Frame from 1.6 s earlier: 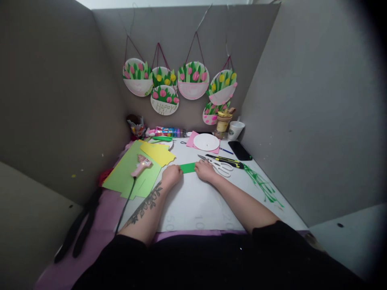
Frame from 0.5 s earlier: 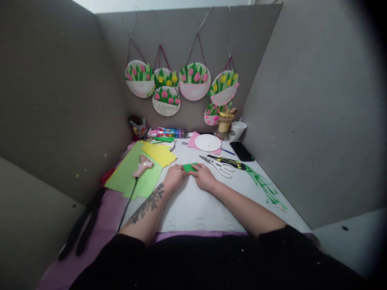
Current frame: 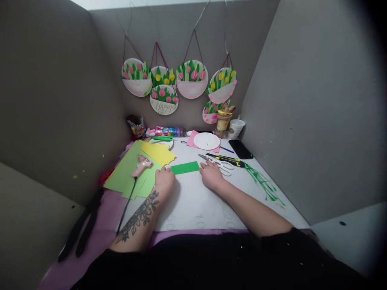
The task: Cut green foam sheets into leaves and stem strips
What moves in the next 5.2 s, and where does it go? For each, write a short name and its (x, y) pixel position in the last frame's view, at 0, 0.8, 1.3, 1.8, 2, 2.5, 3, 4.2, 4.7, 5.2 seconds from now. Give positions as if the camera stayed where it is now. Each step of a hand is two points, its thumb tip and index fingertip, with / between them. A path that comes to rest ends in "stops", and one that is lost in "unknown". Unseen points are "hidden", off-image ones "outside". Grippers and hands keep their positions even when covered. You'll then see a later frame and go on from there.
left hand: (170, 177)/(171, 179) (183, 177)/(185, 175) (174, 180)/(174, 181) (168, 179)/(168, 179) (173, 174)/(177, 170) (181, 182)/(180, 178) (177, 180)/(178, 176) (180, 172)/(182, 173) (179, 171)/(179, 173) (179, 171)/(179, 173)
right hand: (204, 174)/(199, 171) (192, 180)/(185, 170) (197, 180)/(189, 171) (205, 176)/(199, 172) (205, 175)/(200, 173) (206, 175)/(200, 173) (178, 185)/(175, 171) (198, 174)/(193, 175) (193, 169)/(193, 171) (194, 167)/(193, 169)

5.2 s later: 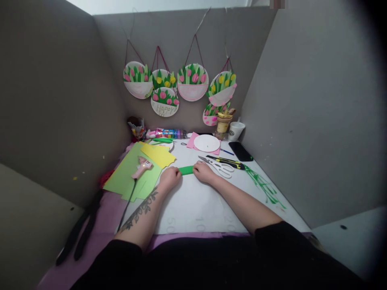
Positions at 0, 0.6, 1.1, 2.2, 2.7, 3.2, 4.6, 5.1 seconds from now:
left hand: (179, 172)/(179, 175) (178, 172)/(178, 174) (173, 173)/(173, 174) (183, 176)/(188, 175) (177, 175)/(179, 176) (172, 170)/(176, 167) (186, 186)/(184, 173) (185, 184)/(184, 176)
right hand: (194, 169)/(194, 171) (195, 168)/(195, 169) (198, 168)/(196, 167) (187, 179)/(185, 172) (194, 176)/(196, 171) (196, 174)/(199, 172) (190, 175)/(189, 167) (189, 185)/(192, 169)

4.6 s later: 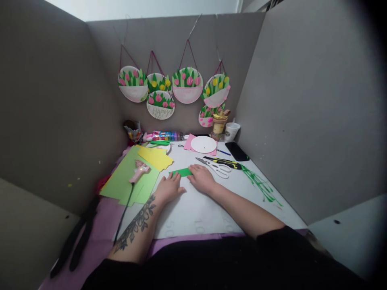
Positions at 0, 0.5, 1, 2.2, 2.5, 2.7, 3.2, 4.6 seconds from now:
left hand: (185, 188)/(182, 176) (183, 186)/(182, 178) (176, 176)/(167, 177) (175, 177)/(167, 177) (176, 175)/(165, 175) (176, 174)/(163, 172) (178, 175)/(168, 173) (181, 177)/(174, 174)
right hand: (188, 177)/(187, 169) (188, 187)/(190, 170) unknown

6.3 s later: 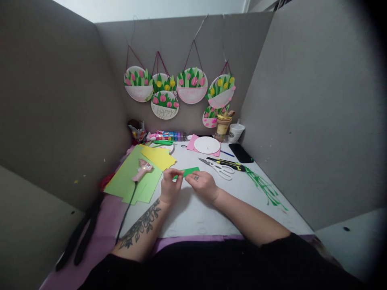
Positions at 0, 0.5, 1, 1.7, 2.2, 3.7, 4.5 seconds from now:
black and yellow utility knife: (228, 164) (228, 164) (228, 164) (228, 164) (230, 164) (209, 171) (214, 169)
left hand: (181, 175)/(176, 172) (181, 173)/(170, 171) (179, 174)/(171, 171) (176, 185)/(181, 182) (169, 182)/(172, 181) (179, 175)/(182, 175) (186, 177)/(185, 173)
right hand: (189, 179)/(187, 181) (188, 182)/(183, 174) (187, 186)/(184, 176) (193, 182)/(191, 175) (212, 164)/(209, 163) (206, 175)/(203, 165) (212, 171)/(205, 168)

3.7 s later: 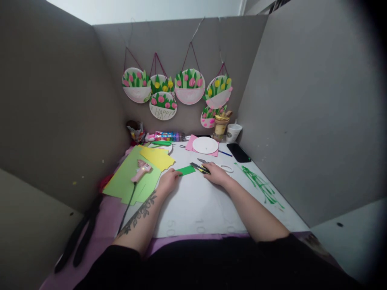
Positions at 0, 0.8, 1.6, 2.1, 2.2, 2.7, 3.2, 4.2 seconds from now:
left hand: (178, 175)/(181, 175) (185, 177)/(183, 174) (184, 176)/(188, 172) (184, 176)/(187, 172) (184, 176)/(188, 173) (180, 177)/(185, 176) (180, 183)/(187, 180) (181, 183)/(185, 181)
right hand: (205, 175)/(202, 165) (211, 171)/(203, 168) (211, 172)/(205, 171) (209, 174)/(202, 172) (208, 174)/(202, 173) (208, 172)/(201, 171) (207, 171)/(201, 171) (204, 175)/(197, 173)

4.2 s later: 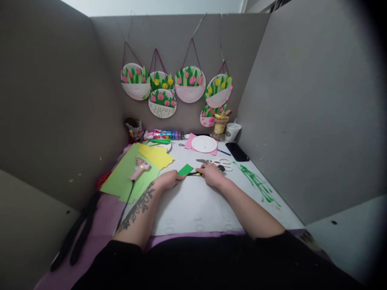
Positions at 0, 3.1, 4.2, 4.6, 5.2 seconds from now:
black and yellow utility knife: (206, 172) (210, 170) (219, 167) stops
thin green strip: hidden hidden (190, 176) (189, 171) (184, 168)
left hand: (179, 181)/(184, 179) (179, 180)/(178, 177) (182, 182)/(182, 182) (180, 172)/(180, 176) (183, 164)/(182, 171)
right hand: (203, 174)/(196, 172) (210, 171)/(204, 168) (198, 173)/(193, 169) (201, 167)/(201, 169) (197, 169)/(194, 170)

